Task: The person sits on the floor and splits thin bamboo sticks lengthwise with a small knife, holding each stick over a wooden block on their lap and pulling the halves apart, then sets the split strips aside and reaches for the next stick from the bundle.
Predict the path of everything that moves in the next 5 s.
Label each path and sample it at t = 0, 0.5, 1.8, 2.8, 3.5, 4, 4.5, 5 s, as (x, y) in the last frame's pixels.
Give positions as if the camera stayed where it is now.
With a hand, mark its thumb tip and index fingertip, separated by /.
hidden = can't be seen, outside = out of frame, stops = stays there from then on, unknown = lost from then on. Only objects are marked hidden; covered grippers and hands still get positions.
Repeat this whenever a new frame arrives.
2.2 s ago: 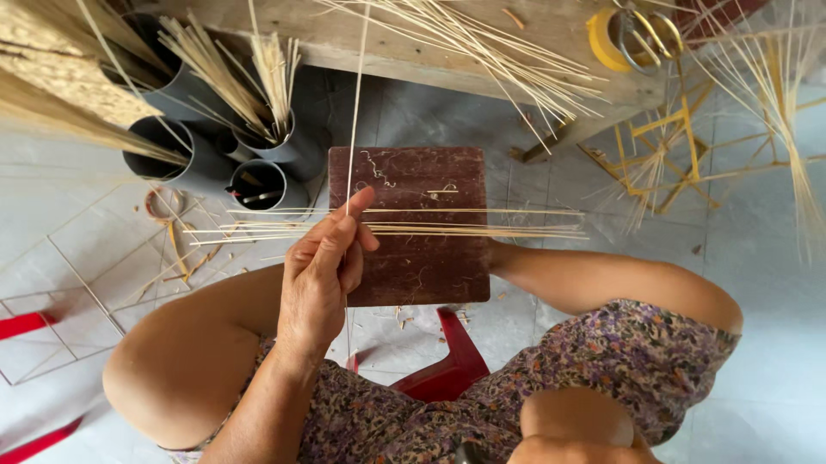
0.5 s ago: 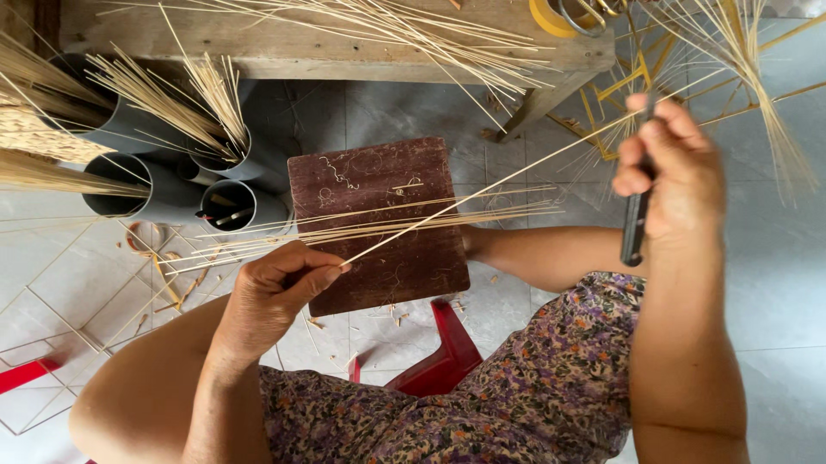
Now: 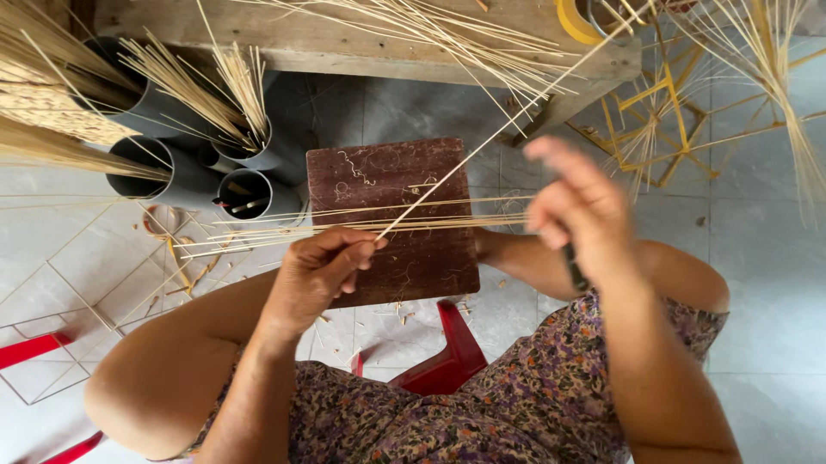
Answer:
small black-handled knife: (568, 245) (497, 243) (486, 256) (736, 199) (532, 226) (696, 202) (511, 245) (577, 221)
thin bamboo stick: (478, 150) (524, 149) (535, 146) (449, 135) (533, 156) (429, 137) (521, 167) (287, 157)
left hand: (366, 249)/(378, 242) (407, 254)/(422, 260) (412, 252)/(424, 259) (342, 229)/(356, 234) (388, 251)/(399, 262) (345, 229)/(357, 237) (387, 257)/(399, 266) (287, 168)/(304, 170)
right hand: (554, 189)/(544, 153) (480, 215)/(459, 198) (463, 228)/(444, 207) (793, 145)/(793, 123) (517, 188)/(501, 167) (738, 149)/(736, 130) (497, 202)/(481, 186) (592, 175)/(581, 156)

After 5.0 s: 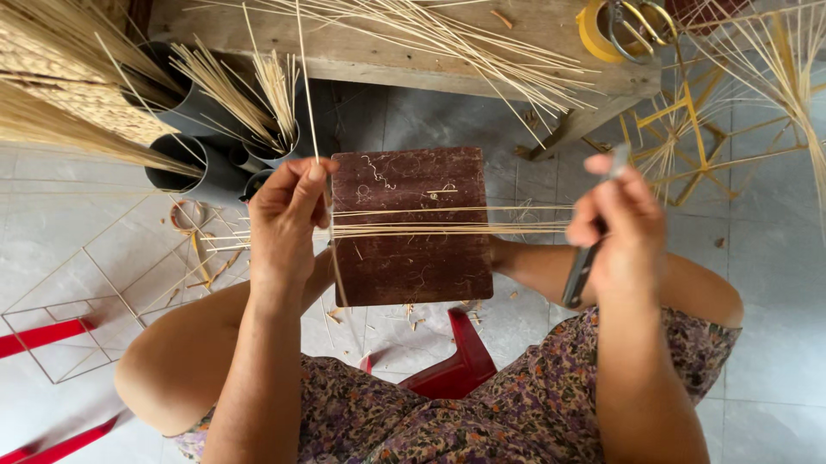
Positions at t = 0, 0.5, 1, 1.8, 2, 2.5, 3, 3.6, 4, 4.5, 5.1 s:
small black-handled knife: (592, 232) (479, 276) (499, 267) (574, 238) (628, 224) (516, 260) (542, 260) (521, 263) (504, 267) (498, 269) (638, 237)
thin bamboo stick: (316, 157) (337, 208) (425, 242) (362, 269) (358, 261) (379, 263) (417, 259) (416, 248) (397, 238) (410, 255) (372, 250)
left hand: (316, 168)/(330, 171) (388, 213)/(392, 206) (442, 254)/(434, 224) (384, 269)/(390, 270) (376, 255)/(382, 256) (399, 257)/(406, 249) (409, 259)/(422, 259) (416, 252)/(420, 248) (416, 238)/(416, 225) (422, 251)/(421, 243) (381, 246)/(385, 241)
right hand: (609, 188)/(599, 169) (464, 252)/(454, 208) (491, 234)/(468, 219) (578, 207)/(558, 198) (654, 178)/(643, 153) (501, 231)/(487, 200) (539, 241)/(523, 196) (511, 242)/(495, 202) (492, 240)/(475, 210) (480, 241)/(464, 216) (669, 185)/(663, 157)

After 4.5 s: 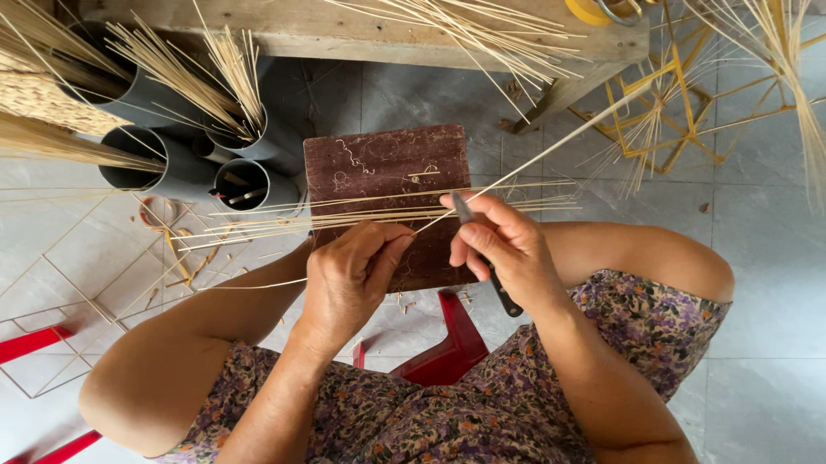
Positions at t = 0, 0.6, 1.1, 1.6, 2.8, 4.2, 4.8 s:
small black-handled knife: (485, 254) (628, 213) (511, 247) (625, 206) (592, 216) (470, 257) (647, 197)
thin bamboo stick: (394, 245) (353, 241) (395, 249) (369, 242) (365, 229) (451, 210) (326, 221)
left hand: (405, 241)/(404, 232) (362, 237)/(366, 231) (394, 252)/(395, 244) (372, 241)/(377, 233) (365, 231)/(369, 223) (395, 244)/(397, 231) (312, 232)/(314, 225)
right hand: (466, 226)/(448, 200) (659, 157)/(654, 127) (500, 211)/(478, 189) (645, 159)/(637, 121) (608, 171)/(607, 133) (461, 227)/(443, 205) (683, 147)/(686, 119)

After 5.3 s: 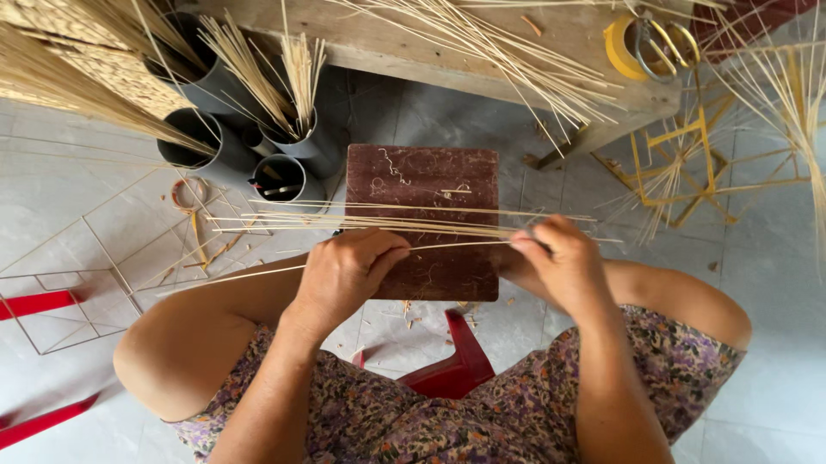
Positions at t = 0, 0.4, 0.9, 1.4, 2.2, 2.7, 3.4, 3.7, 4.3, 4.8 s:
small black-handled knife: (532, 235) (643, 163) (534, 39) (464, 202) (484, 214) (642, 246) (486, 275) (553, 252) (493, 273) (587, 245)
thin bamboo stick: (387, 251) (534, 91) (468, 33) hidden hidden hidden hidden hidden hidden hidden
thin bamboo stick: hidden hidden hidden (354, 190) (337, 217) (368, 208) (418, 241) (416, 230) (394, 238) (387, 236)
left hand: (403, 253)/(399, 247) (255, 178)/(250, 162) (324, 217)/(320, 209) (314, 213)/(312, 197) (420, 217)/(416, 211) (381, 210)/(387, 201) (409, 255)/(419, 245) (374, 252)/(387, 246) (381, 248)/(390, 247) (357, 248)/(367, 247)
right hand: (515, 246)/(521, 240) (611, 168)/(616, 163) (513, 36)/(512, 43) (443, 200)/(450, 194) (461, 212)/(465, 208) (709, 227)/(680, 175) (476, 235)/(456, 209) (559, 211)/(549, 179) (491, 236)/(478, 195) (621, 198)/(614, 176)

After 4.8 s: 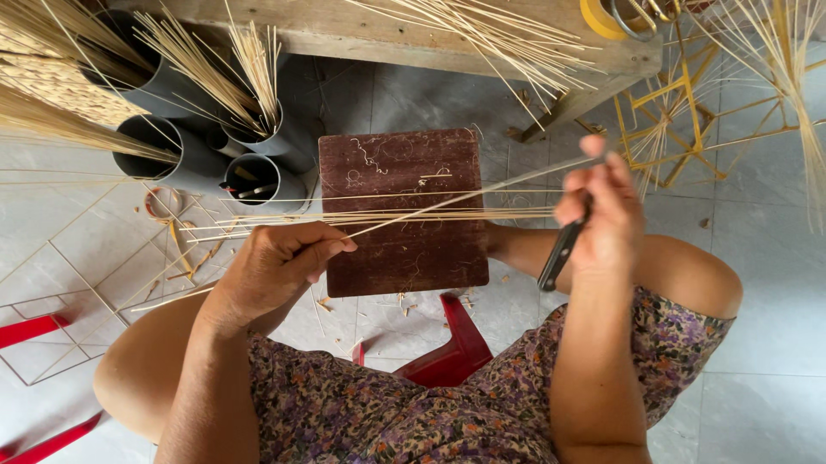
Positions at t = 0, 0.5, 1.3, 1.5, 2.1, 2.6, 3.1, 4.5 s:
small black-handled knife: (576, 219) (472, 255) (516, 242) (515, 243) (556, 225) (452, 265) (578, 216) (479, 245)
thin bamboo stick: (368, 231) (374, 231) (364, 220) (367, 226) (363, 228) (404, 228) (248, 150) (431, 218)
left hand: (338, 247)/(349, 245) (350, 247)/(361, 246) (339, 237)/(350, 233) (342, 241)/(352, 237) (339, 241)/(351, 238) (383, 244)/(394, 240) (264, 168)/(276, 172) (397, 242)/(403, 232)
right hand: (607, 167)/(598, 144) (468, 216)/(446, 190) (509, 207)/(522, 150) (502, 206)/(512, 151) (565, 180)/(583, 141) (437, 229)/(421, 203) (614, 166)/(608, 150) (480, 212)/(472, 190)

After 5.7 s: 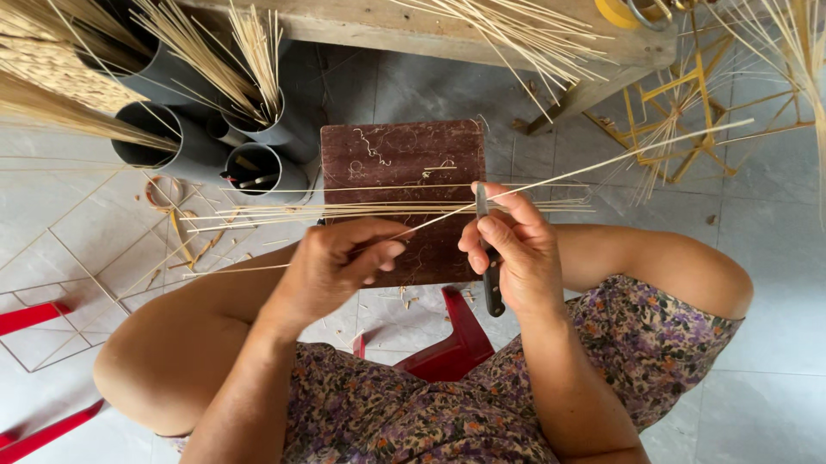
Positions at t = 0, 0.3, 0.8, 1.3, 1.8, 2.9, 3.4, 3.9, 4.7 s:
small black-handled knife: (488, 250) (489, 251) (483, 252) (663, 223) (513, 239) (554, 215) (478, 246) (470, 253) (493, 218)
thin bamboo stick: (458, 211) (443, 200) (448, 213) (436, 211) (404, 239) (373, 226) (373, 215) (430, 218) (290, 234)
left hand: (398, 250)/(408, 235) (396, 234)/(406, 230) (405, 242)/(415, 239) (387, 238)/(399, 237) (383, 251)/(392, 244) (371, 232)/(368, 221) (369, 219)/(381, 198) (394, 234)/(398, 221) (386, 230)/(379, 226)
right hand: (485, 220)/(480, 187) (483, 227)/(501, 173) (485, 225)/(492, 189) (713, 175)/(745, 161) (514, 207)/(504, 182) (574, 179)/(570, 156) (479, 217)/(480, 181) (464, 225)/(453, 197) (474, 232)/(477, 206)

